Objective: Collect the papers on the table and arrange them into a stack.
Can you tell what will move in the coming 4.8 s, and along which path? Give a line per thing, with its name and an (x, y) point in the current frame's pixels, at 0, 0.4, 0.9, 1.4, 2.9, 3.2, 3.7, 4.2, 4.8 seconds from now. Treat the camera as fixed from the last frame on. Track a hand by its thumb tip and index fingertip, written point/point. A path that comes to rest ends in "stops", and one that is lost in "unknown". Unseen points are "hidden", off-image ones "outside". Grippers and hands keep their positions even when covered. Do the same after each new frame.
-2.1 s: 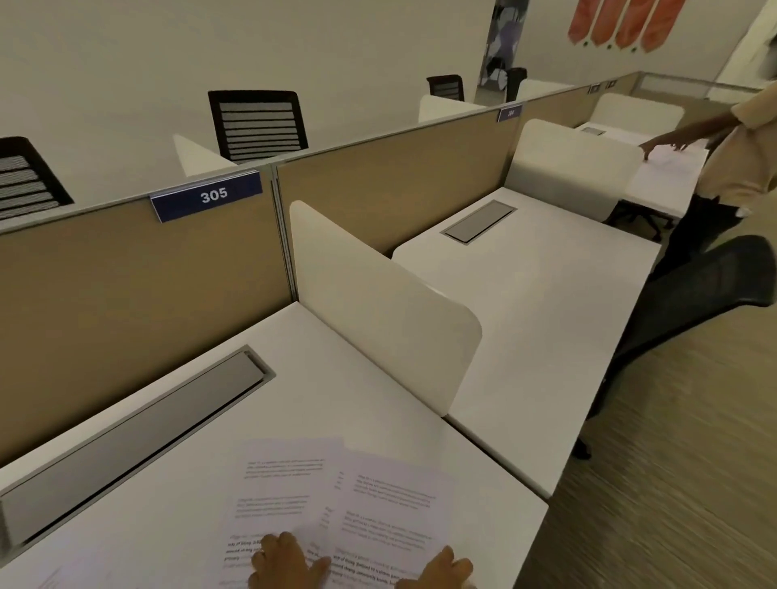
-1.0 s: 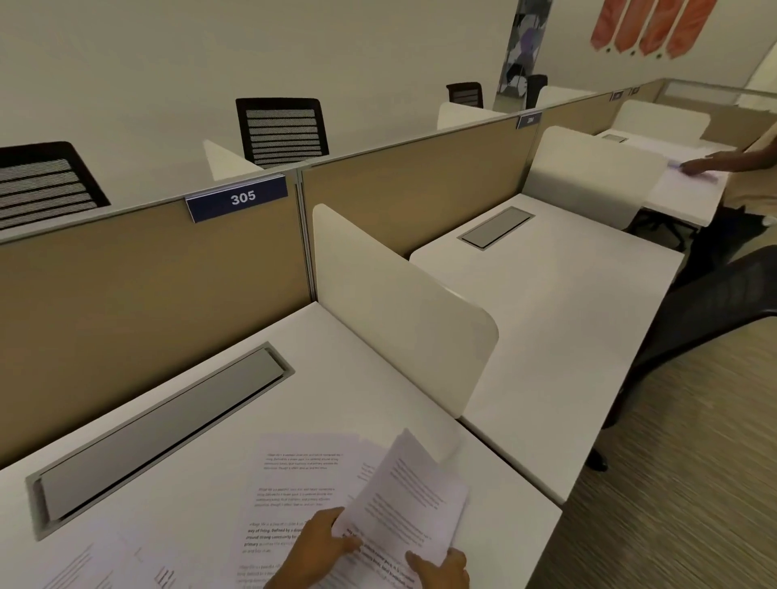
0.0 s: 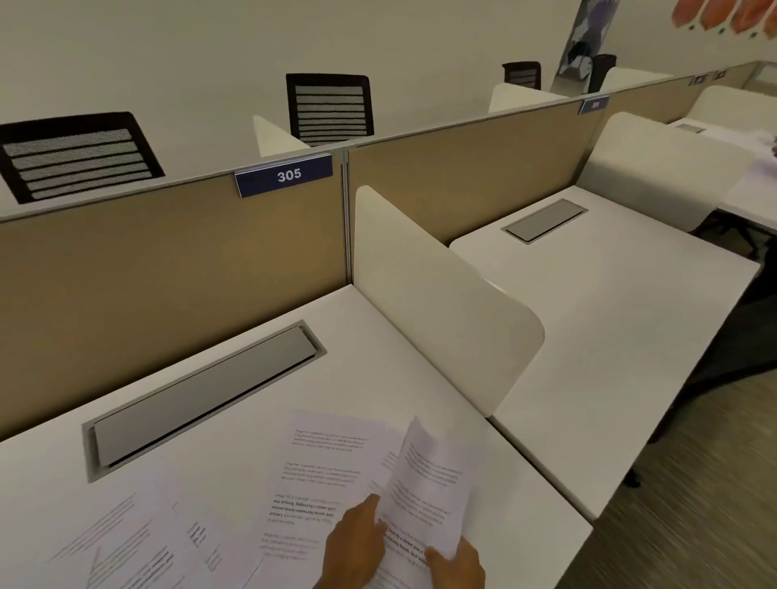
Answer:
stack of printed papers: (419, 516) (404, 522) (398, 520) (385, 503) (336, 500) (339, 502) (314, 512) (254, 572) outside
left hand: (381, 515)/(386, 502) (375, 527)/(354, 498) (366, 523)/(348, 502) (361, 524)/(351, 500) (309, 504)/(291, 495) (309, 511)/(297, 505) (291, 532)/(260, 511) outside/(206, 587) outside
right hand: (440, 543)/(450, 530) (428, 534)/(446, 523) (421, 559)/(451, 537) (410, 535)/(406, 506) (352, 503)/(375, 482) (362, 508)/(369, 495) (346, 502)/(339, 490) (295, 543)/(281, 528) outside

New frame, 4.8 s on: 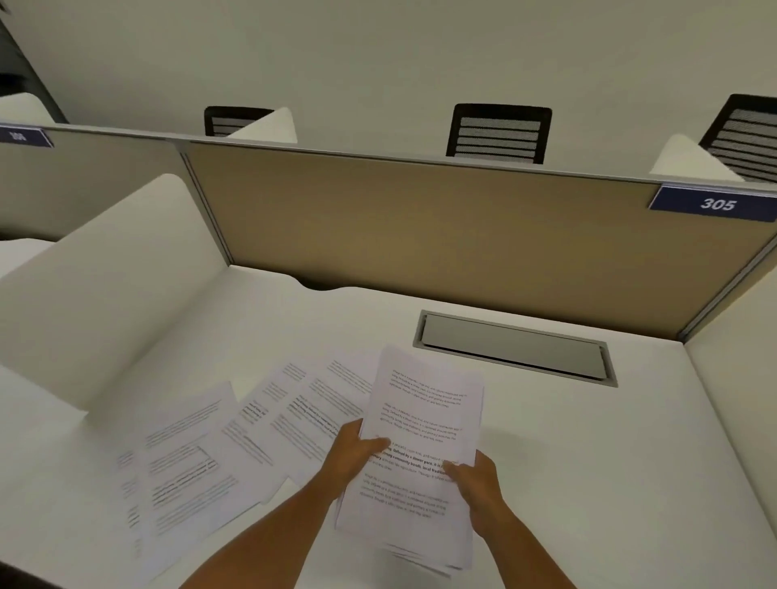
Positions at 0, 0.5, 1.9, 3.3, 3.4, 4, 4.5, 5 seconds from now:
stack of printed papers: (415, 452) (344, 419) (340, 406) (401, 366) (410, 381) (438, 413) (441, 417) (443, 428)
left hand: (390, 443)/(391, 425) (326, 404)/(328, 391) (321, 397)/(307, 366) (375, 361)/(377, 344) (381, 369)/(384, 350) (407, 403)/(408, 398) (418, 420)/(397, 400) (419, 419)/(399, 403)
right hand: (442, 466)/(443, 447) (356, 429)/(358, 412) (356, 414)/(356, 404) (431, 376)/(438, 374) (437, 384)/(445, 381) (464, 401)/(470, 398) (459, 411)/(486, 405) (464, 432)/(487, 430)

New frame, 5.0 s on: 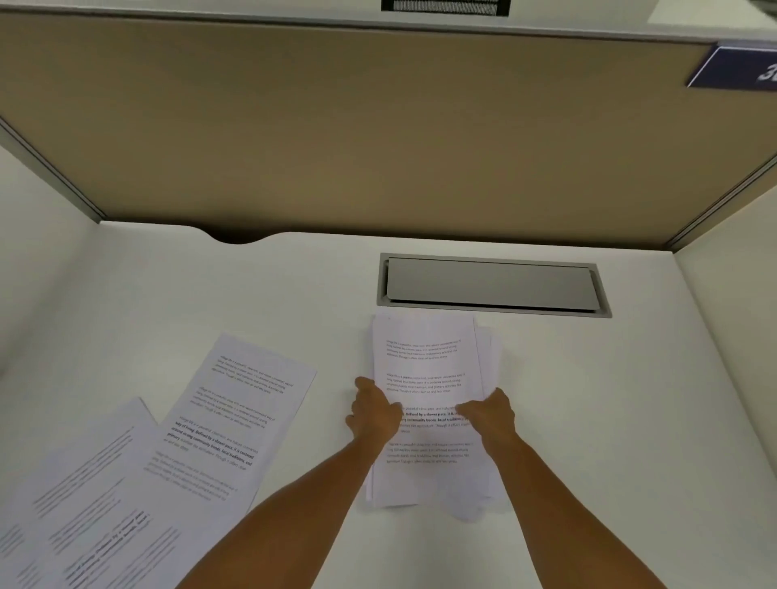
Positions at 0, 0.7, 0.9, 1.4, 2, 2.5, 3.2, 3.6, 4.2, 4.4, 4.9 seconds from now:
stack of printed papers: (429, 409) (422, 468) (411, 491) (330, 558) (221, 480) (220, 444) (217, 448) (197, 439) (111, 563) outside (66, 579)
left hand: (399, 405)/(372, 388) (391, 459)/(391, 434) (381, 476)/(380, 447) (285, 556)/(286, 535) (177, 464)/(184, 443) (181, 427)/(184, 419) (182, 427)/(191, 420) (132, 447)/(135, 426) (41, 585)/(17, 573) outside outside
right hand: (455, 411)/(478, 399) (451, 470)/(457, 452) (440, 492)/(447, 467) (369, 559)/(376, 515) (253, 480)/(267, 448) (250, 445)/(251, 433) (240, 447)/(259, 426) (233, 439)/(288, 418) (135, 554)/(161, 507) (118, 559)/(133, 518) (92, 534)/(102, 505)

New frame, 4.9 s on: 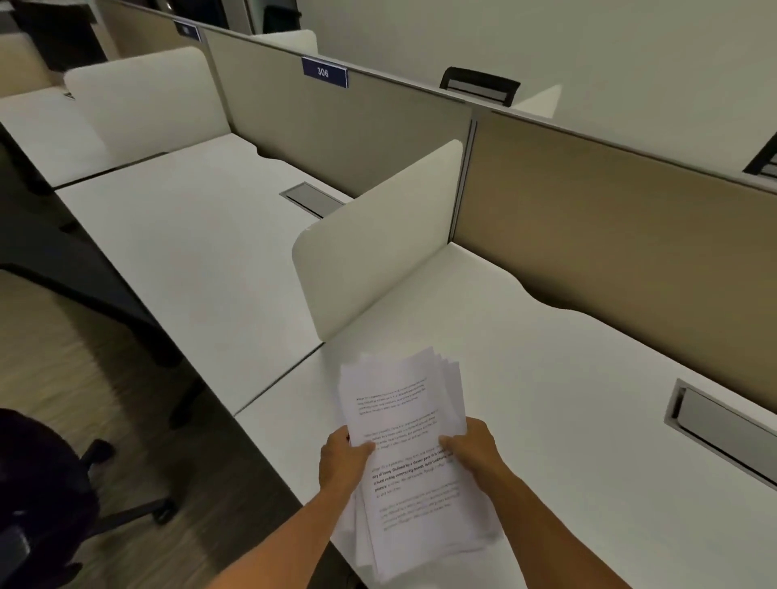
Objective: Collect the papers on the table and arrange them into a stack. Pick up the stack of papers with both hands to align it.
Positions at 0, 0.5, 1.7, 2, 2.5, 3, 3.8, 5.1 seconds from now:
stack of printed papers: (410, 459) (401, 453) (400, 444) (439, 446) (642, 536) outside outside outside
left hand: (373, 443)/(368, 432) (366, 431)/(361, 428) (375, 422)/(378, 401) (410, 422)/(412, 402) (592, 516)/(580, 479) (666, 585)/(644, 540) outside/(662, 537) (673, 569)/(673, 546)
right hand: (442, 444)/(442, 429) (438, 435)/(446, 430) (429, 429)/(435, 423) (472, 446)/(476, 435) (689, 566)/(699, 552) outside outside outside

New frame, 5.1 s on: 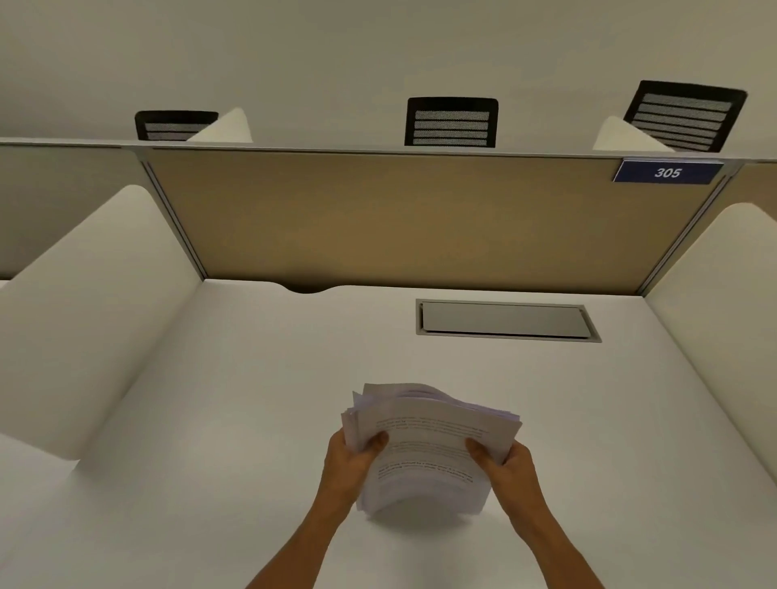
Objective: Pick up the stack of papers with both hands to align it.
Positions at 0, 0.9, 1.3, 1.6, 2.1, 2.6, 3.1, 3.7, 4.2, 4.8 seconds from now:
stack of printed papers: (426, 449) (427, 458) (428, 456) (438, 469) (424, 465) (419, 466) (423, 469) (424, 468) (424, 475) (427, 474)
left hand: (390, 435)/(384, 420) (390, 454)/(388, 435) (366, 416)/(362, 394) (394, 433)/(407, 425) (357, 447)/(358, 441) (354, 469)/(354, 457) (365, 471)/(364, 454) (366, 474)/(369, 462) (366, 479)/(371, 459) (366, 482)/(371, 462)
right hand: (468, 442)/(468, 429) (464, 458)/(463, 440) (464, 437)/(458, 440) (451, 437)/(437, 431) (499, 465)/(493, 445) (481, 473)/(478, 461) (481, 471)/(482, 459) (483, 471)/(482, 456) (481, 480)/(480, 469) (486, 484)/(485, 477)

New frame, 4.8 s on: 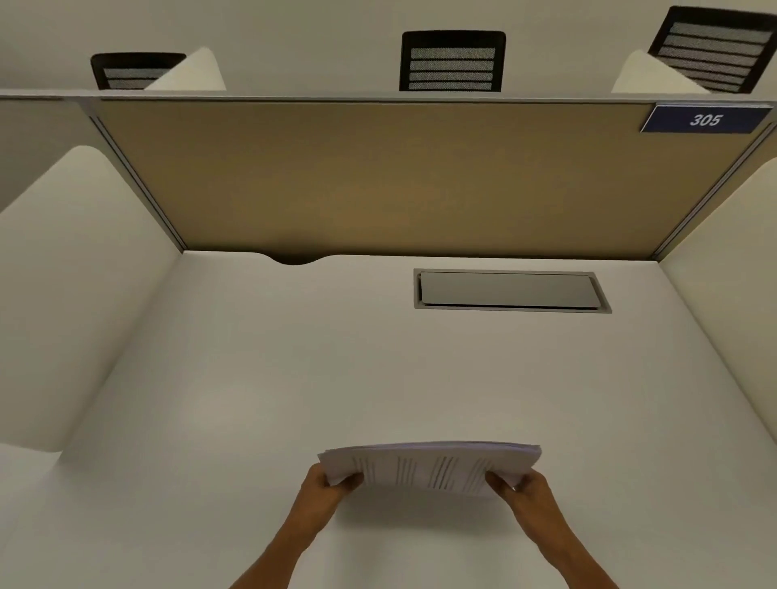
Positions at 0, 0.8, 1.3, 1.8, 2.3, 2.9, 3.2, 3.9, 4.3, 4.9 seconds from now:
stack of printed papers: (427, 468) (448, 457) (426, 450) (424, 455) (429, 459) (428, 459) (426, 457) (429, 455) (432, 455) (422, 446)
left hand: (362, 477)/(367, 458) (430, 418)/(433, 402) (395, 429)/(394, 416) (394, 429)/(388, 406) (401, 431)/(397, 405) (395, 430)/(394, 408) (393, 428)/(392, 407) (401, 428)/(398, 403) (405, 426)/(403, 404) (386, 433)/(383, 406)
right hand: (489, 476)/(488, 469) (468, 406)/(461, 402) (499, 429)/(490, 401) (477, 428)/(481, 409) (492, 427)/(476, 417) (515, 428)/(492, 417) (515, 432)/(514, 427) (516, 424)/(504, 429) (483, 430)/(510, 393) (461, 428)/(462, 405)

